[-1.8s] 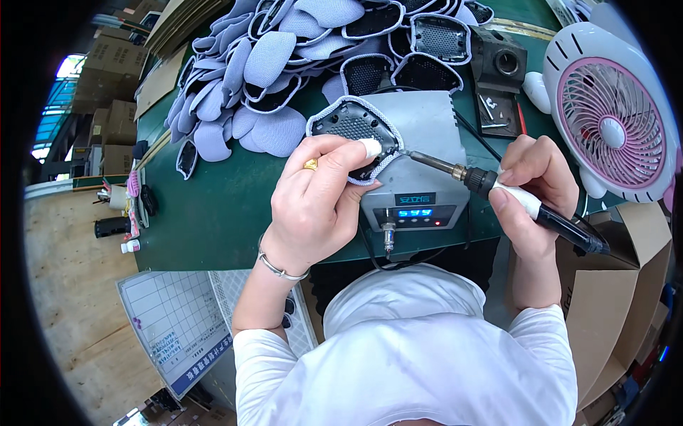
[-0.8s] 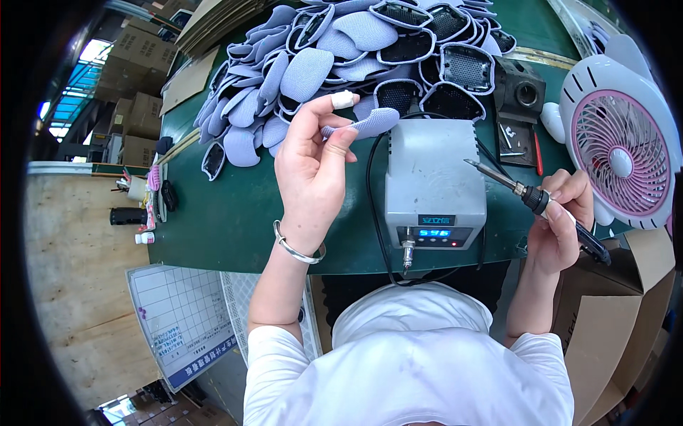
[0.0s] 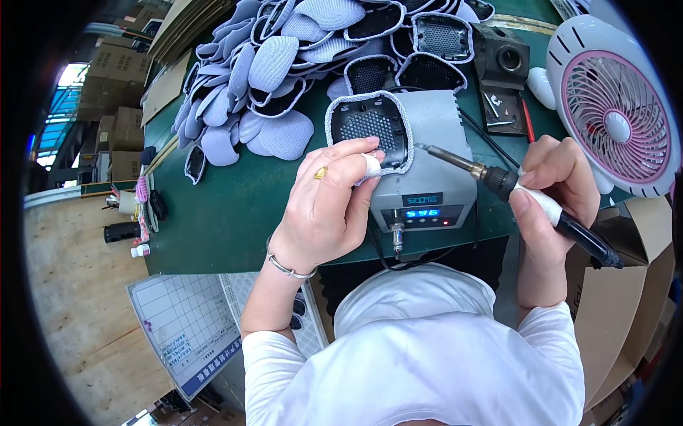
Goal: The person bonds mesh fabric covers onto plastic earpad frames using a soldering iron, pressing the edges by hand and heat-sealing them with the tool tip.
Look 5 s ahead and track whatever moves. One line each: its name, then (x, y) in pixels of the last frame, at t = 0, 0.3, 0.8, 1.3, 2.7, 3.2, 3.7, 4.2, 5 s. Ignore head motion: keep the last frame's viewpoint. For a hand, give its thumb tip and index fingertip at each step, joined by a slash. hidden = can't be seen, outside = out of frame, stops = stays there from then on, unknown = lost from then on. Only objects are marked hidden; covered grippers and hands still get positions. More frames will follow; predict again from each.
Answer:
soldering iron: (505, 184) (537, 169) (521, 169) (509, 159) (502, 200) (479, 188) (495, 168) (455, 153) (510, 147)
lavender mesh earpad: (369, 132) (379, 132) (369, 124) (356, 128) hidden hidden (333, 212) stops
lavender mesh earpad: (287, 135) (287, 135) (287, 135) (287, 135) (362, 130) (369, 127) (353, 121) (362, 121) (361, 132)
left hand: (373, 178)/(376, 161) (384, 157)/(389, 129) (354, 170)/(368, 162) (339, 174)/(352, 163) (355, 169)/(367, 158) (357, 168)/(375, 162) (327, 146)/(319, 130) (334, 149)/(306, 118) (341, 161)/(325, 132)
right hand: (514, 206)/(529, 185) (547, 184)/(558, 169) (535, 181)/(545, 165) (517, 183)/(535, 165) (518, 209)/(530, 196) (480, 206)/(496, 192) (522, 166)/(536, 167) (473, 142)/(497, 155) (522, 167)/(536, 143)

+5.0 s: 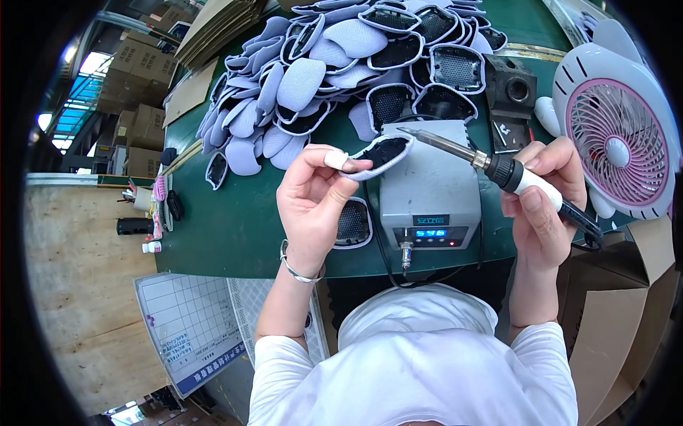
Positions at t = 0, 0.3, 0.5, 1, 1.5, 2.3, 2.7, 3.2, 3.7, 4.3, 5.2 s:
soldering iron: (510, 175) (511, 206) (500, 207) (529, 194) (546, 196) (489, 196) (549, 194) (552, 203) (547, 216) (485, 214) (533, 209)
lavender mesh earpad: (379, 155) (381, 166) (382, 164) (385, 159) (396, 157) (388, 149) (343, 213) (348, 217) stops
lavender mesh earpad: (304, 117) (304, 117) (304, 117) (304, 117) (304, 117) (304, 117) (304, 117) (301, 121) (374, 164) (390, 157) (374, 145)
left hand: (359, 181)/(347, 154) (391, 203)/(386, 180) (391, 206)/(391, 185) (394, 203)/(396, 189) (399, 178)/(404, 147) (361, 182)/(383, 179) (332, 244)/(335, 224) (292, 142)/(296, 127) (365, 194)/(370, 188) (371, 193)/(388, 198) (348, 170)/(345, 149)
right hand: (519, 193)/(534, 170) (521, 216)/(536, 197) (509, 221)/(525, 206) (539, 207)/(551, 190) (561, 207)/(568, 190) (497, 213)/(512, 202) (557, 209)/(568, 191) (566, 219)/(574, 201) (564, 227)/(573, 208) (492, 228)/(510, 216) (553, 214)/(555, 198)

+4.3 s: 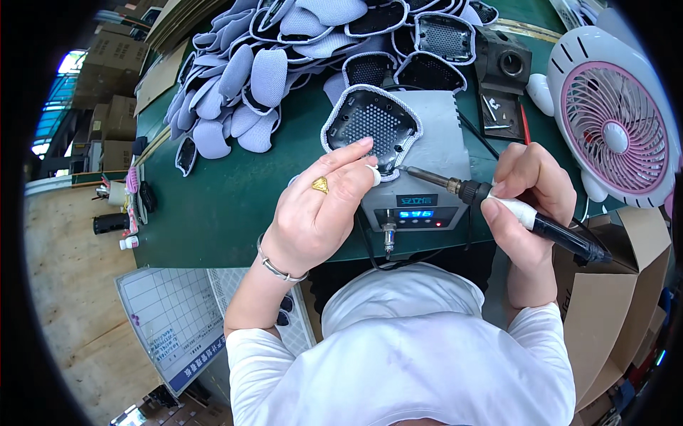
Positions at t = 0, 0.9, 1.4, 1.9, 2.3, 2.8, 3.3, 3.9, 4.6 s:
soldering iron: (479, 195) (532, 192) (456, 154) (495, 143) (479, 168) (546, 162) (504, 189) (568, 121) (586, 110)
lavender mesh earpad: (371, 130) (353, 117) (352, 121) (341, 124) (360, 122) (369, 131) (366, 145) (374, 129) (381, 113)
left hand: (349, 172)/(370, 177) (324, 147)/(320, 123) (324, 146)/(298, 112) (327, 145)/(320, 115) (330, 141)/(328, 120) (353, 162)/(350, 135) (380, 189)/(383, 160) (409, 161)/(422, 142) (421, 158)/(421, 149)
right hand: (487, 212)/(507, 198) (554, 199)/(555, 181) (473, 148)/(497, 155) (506, 138)/(519, 144) (495, 178)/(520, 160) (548, 182)/(565, 163) (516, 203)/(529, 186) (574, 125)/(574, 138) (587, 92)/(580, 83)

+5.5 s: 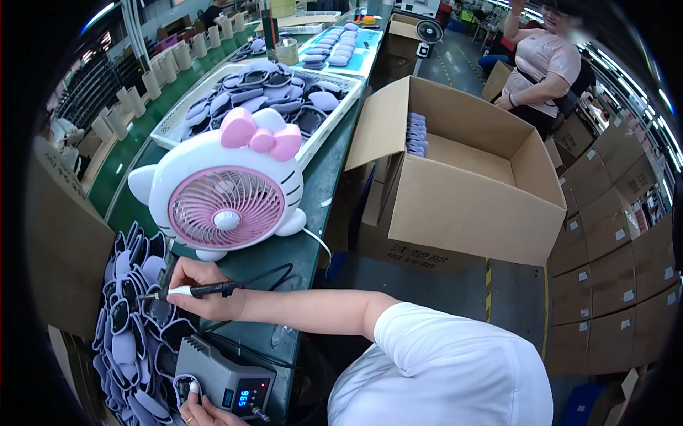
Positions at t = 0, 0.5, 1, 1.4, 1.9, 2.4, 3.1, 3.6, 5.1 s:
soldering iron: (187, 292) (178, 293) (179, 291) (177, 291) (174, 295) (184, 286) (182, 287) (175, 281) (178, 275)
left hand: (199, 396)/(194, 389) (197, 391)/(192, 385) (195, 392)/(188, 385) (195, 382)/(188, 376) (214, 348)/(207, 342) (224, 375)/(215, 371) (215, 395)/(201, 394) (207, 395)/(196, 394) (205, 394)/(197, 394)
right hand: (175, 299)/(179, 289) (175, 300)/(180, 291) (177, 294)/(181, 287) (175, 294)/(180, 287) (175, 300)/(180, 292) (183, 291)/(185, 284) (185, 291)/(186, 282) (176, 282)/(180, 276) (177, 275)/(180, 271)

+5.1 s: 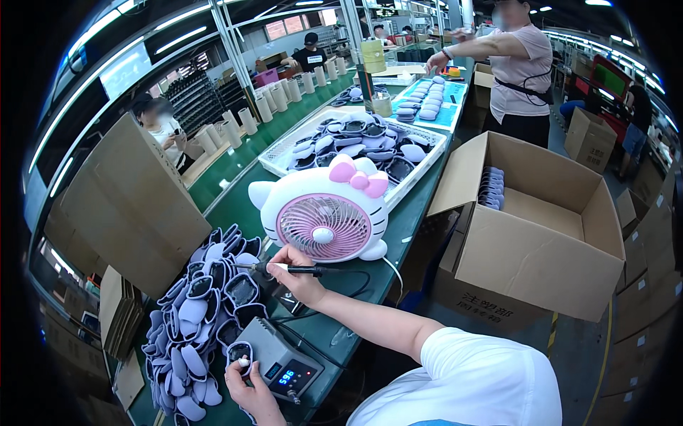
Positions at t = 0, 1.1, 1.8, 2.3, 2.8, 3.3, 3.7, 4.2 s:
soldering iron: (272, 267) (268, 267) (267, 270) (287, 335) (275, 341) (271, 319) (301, 300) (309, 304)
left hand: (251, 367)/(244, 365) (253, 368)/(245, 365) (259, 371)/(247, 366) (257, 381)/(241, 366) (256, 379)/(249, 371) (253, 377)/(248, 370) (221, 367)/(202, 361) (226, 365)/(203, 357)
right hand: (271, 267)/(274, 265) (269, 264)/(274, 264) (273, 264)/(277, 268) (292, 333)/(290, 320) (279, 339)/(282, 330) (278, 324)/(279, 314) (306, 294)/(307, 291) (314, 295)/(314, 292)

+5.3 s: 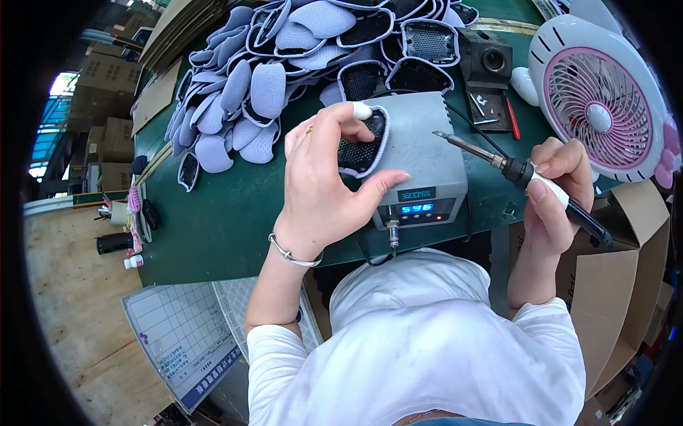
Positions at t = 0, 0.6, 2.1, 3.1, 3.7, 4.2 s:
soldering iron: (521, 174) (515, 187) (535, 175) (542, 188) (534, 190) (482, 193)
lavender mesh earpad: (361, 142) (369, 140) (305, 208) stops
lavender mesh earpad: (267, 89) (267, 89) (267, 82) (321, 129) (350, 134) (379, 133)
left hand: (381, 172)/(375, 139) (339, 177)/(362, 161) (284, 94)/(253, 71) (313, 142)/(315, 91) (332, 161)/(309, 124) (361, 170)/(376, 162)
right hand: (529, 190)/(544, 173) (528, 201)/(538, 182) (553, 189)/(558, 174) (557, 198)/(561, 185) (551, 198)/(552, 183) (492, 205)/(505, 192)

